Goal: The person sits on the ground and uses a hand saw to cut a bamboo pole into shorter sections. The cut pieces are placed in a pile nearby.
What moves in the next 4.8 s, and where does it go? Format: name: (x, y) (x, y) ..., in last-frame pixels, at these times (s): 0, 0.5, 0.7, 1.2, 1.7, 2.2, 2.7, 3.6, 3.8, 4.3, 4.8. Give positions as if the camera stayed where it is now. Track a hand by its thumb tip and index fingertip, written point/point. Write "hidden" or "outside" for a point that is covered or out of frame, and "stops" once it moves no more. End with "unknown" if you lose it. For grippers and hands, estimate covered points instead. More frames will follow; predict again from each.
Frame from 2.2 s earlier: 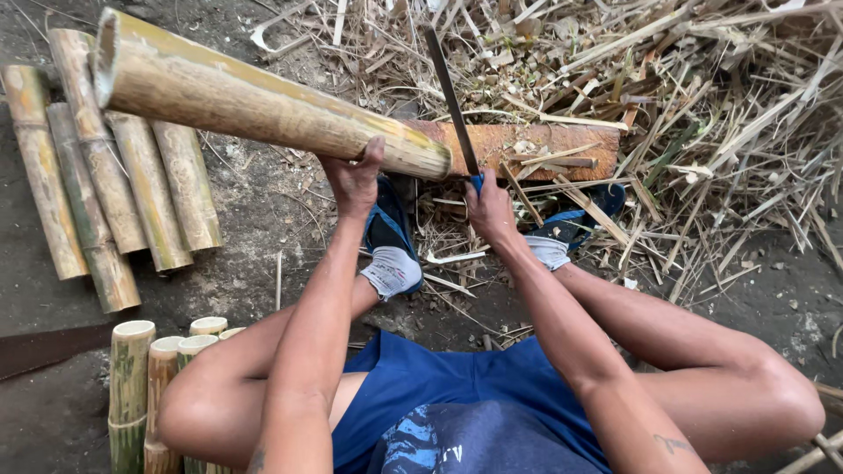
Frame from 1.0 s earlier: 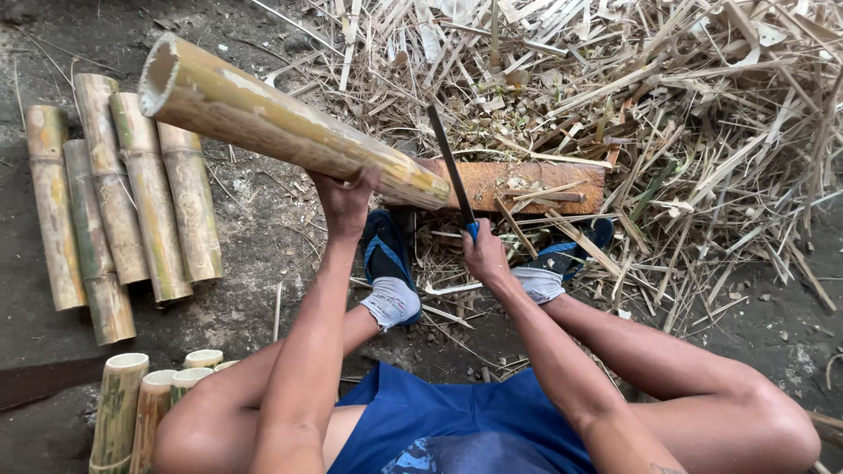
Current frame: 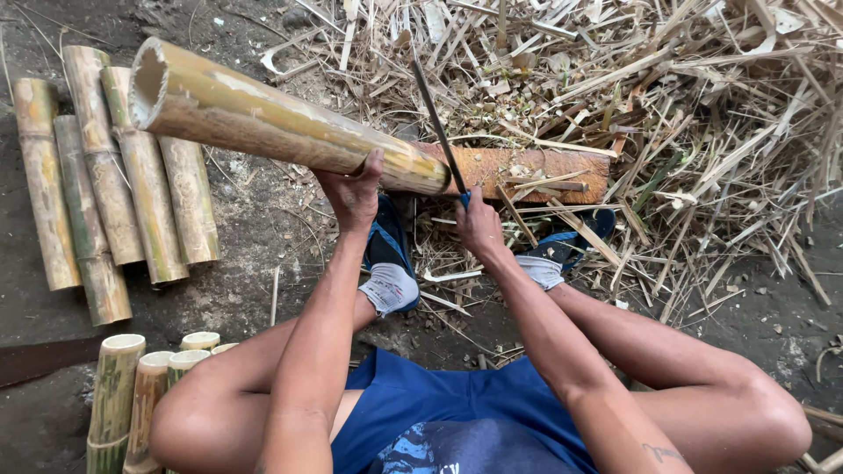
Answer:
machete with blue handle: (445, 142) (453, 147) (462, 111) (453, 115) (460, 160) (446, 144) (449, 142) (456, 114) (441, 140) (454, 157) (468, 115)
left hand: (379, 159)/(311, 137) (379, 161)/(315, 132) (377, 158)/(329, 126) (367, 164)/(328, 138) (360, 155)/(280, 138) (369, 146)/(287, 131) (368, 150)/(282, 137) (359, 156)/(304, 124) (366, 155)/(316, 122) (358, 162)/(286, 136) (374, 141)/(291, 122)
right hand: (460, 200)/(467, 199) (466, 203)/(478, 199) (472, 196)/(484, 188) (467, 198)/(480, 189) (469, 218)/(479, 214) (468, 203)/(480, 200) (465, 202)/(476, 201) (470, 193)/(483, 185) (461, 195)/(474, 190) (469, 215)/(480, 209) (474, 198)/(487, 186)

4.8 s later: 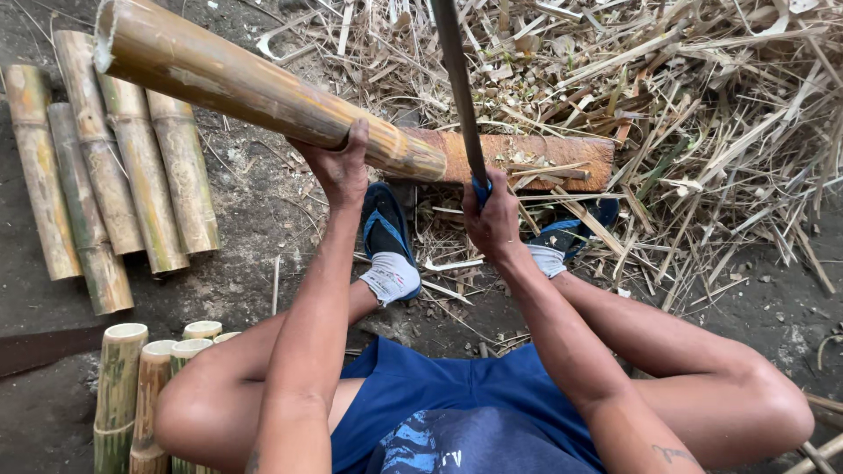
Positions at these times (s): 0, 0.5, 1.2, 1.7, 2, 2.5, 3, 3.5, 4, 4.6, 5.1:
machete with blue handle: (464, 103) (449, 106) (443, 139) (440, 140) (437, 114) (451, 117) (445, 123) (438, 121) (442, 140) (441, 104) (437, 125)
left hand: (367, 130)/(282, 112) (364, 137)/(278, 123) (369, 140)/(287, 113) (363, 146)/(308, 111) (360, 147)/(306, 108) (361, 138)/(298, 101) (360, 139)/(306, 100) (351, 145)/(319, 105) (351, 151)/(284, 118) (365, 142)/(325, 108) (370, 146)/(330, 112)
right hand: (470, 188)/(483, 176) (461, 187)/(471, 181) (460, 194)/(470, 190) (459, 194)/(470, 190) (462, 185)/(471, 178) (468, 190)/(480, 187) (461, 185)/(475, 180) (460, 182)/(474, 178) (457, 199)/(470, 195) (464, 176)/(467, 175) (464, 189)/(471, 186)

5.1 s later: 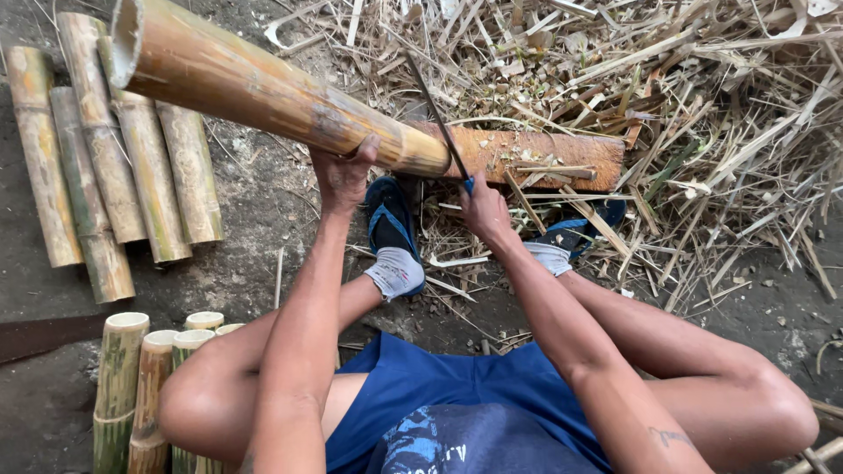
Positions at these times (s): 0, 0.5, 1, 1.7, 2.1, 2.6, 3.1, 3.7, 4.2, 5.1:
long yellowish bamboo section: (303, 108) (308, 113) (310, 119) (313, 119) (313, 126) (314, 123) (324, 119) (330, 126) (339, 124) (326, 117)
machete with blue handle: (443, 128) (440, 130) (451, 139) (445, 129) (460, 96) (458, 97) (452, 106) (469, 101) (455, 113) (465, 105)
left hand: (377, 147)/(338, 113) (375, 150)/(354, 118) (369, 153)/(330, 116) (377, 148)/(337, 121) (376, 151)/(337, 122) (372, 155)/(355, 127) (383, 156)/(356, 119) (389, 150)/(307, 125) (402, 147)/(321, 117) (387, 147)/(348, 114)
right hand: (468, 192)/(475, 189) (463, 189)/(474, 187) (466, 194)/(478, 190) (467, 188)/(475, 190) (470, 176)/(481, 169) (473, 176)/(486, 165) (470, 179)/(482, 168) (483, 188)/(491, 186) (475, 184)/(484, 181) (480, 179)/(487, 178)

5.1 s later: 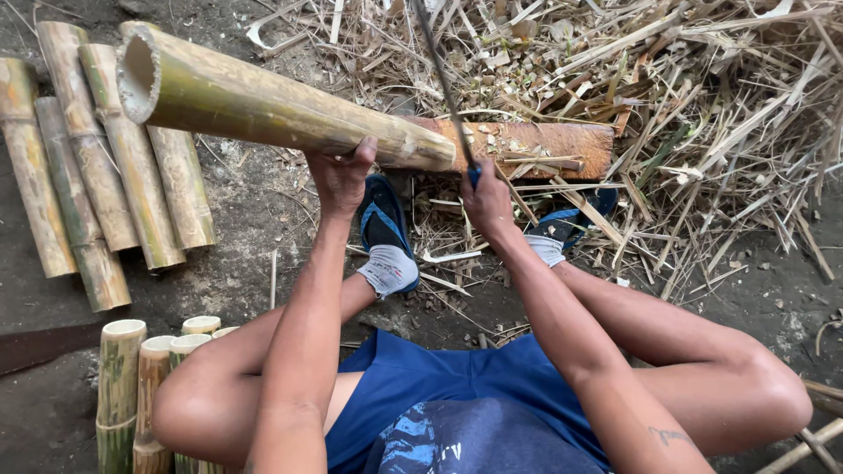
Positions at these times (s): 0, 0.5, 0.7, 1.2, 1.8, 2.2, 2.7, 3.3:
long yellowish bamboo section: (310, 120) (306, 125) (309, 135) (293, 158) (343, 208) (353, 198) (410, 85) (349, 96)
machete with blue handle: (450, 101) (449, 101) (451, 127) (449, 145) (461, 155) (548, 151) (544, 156) (477, 165)
left hand: (372, 148)/(332, 116) (367, 157)/(351, 130) (361, 167)/(340, 132) (320, 172)/(307, 152) (368, 199)/(347, 189) (389, 204)/(388, 141) (446, 97)/(370, 30) (403, 120)/(328, 94)
right hand: (469, 175)/(476, 174) (468, 176)/(480, 168) (466, 185)/(477, 184) (467, 200)/(480, 195) (473, 218)/(484, 214) (526, 211)/(534, 212) (518, 210)/(530, 211) (485, 221)/(496, 217)

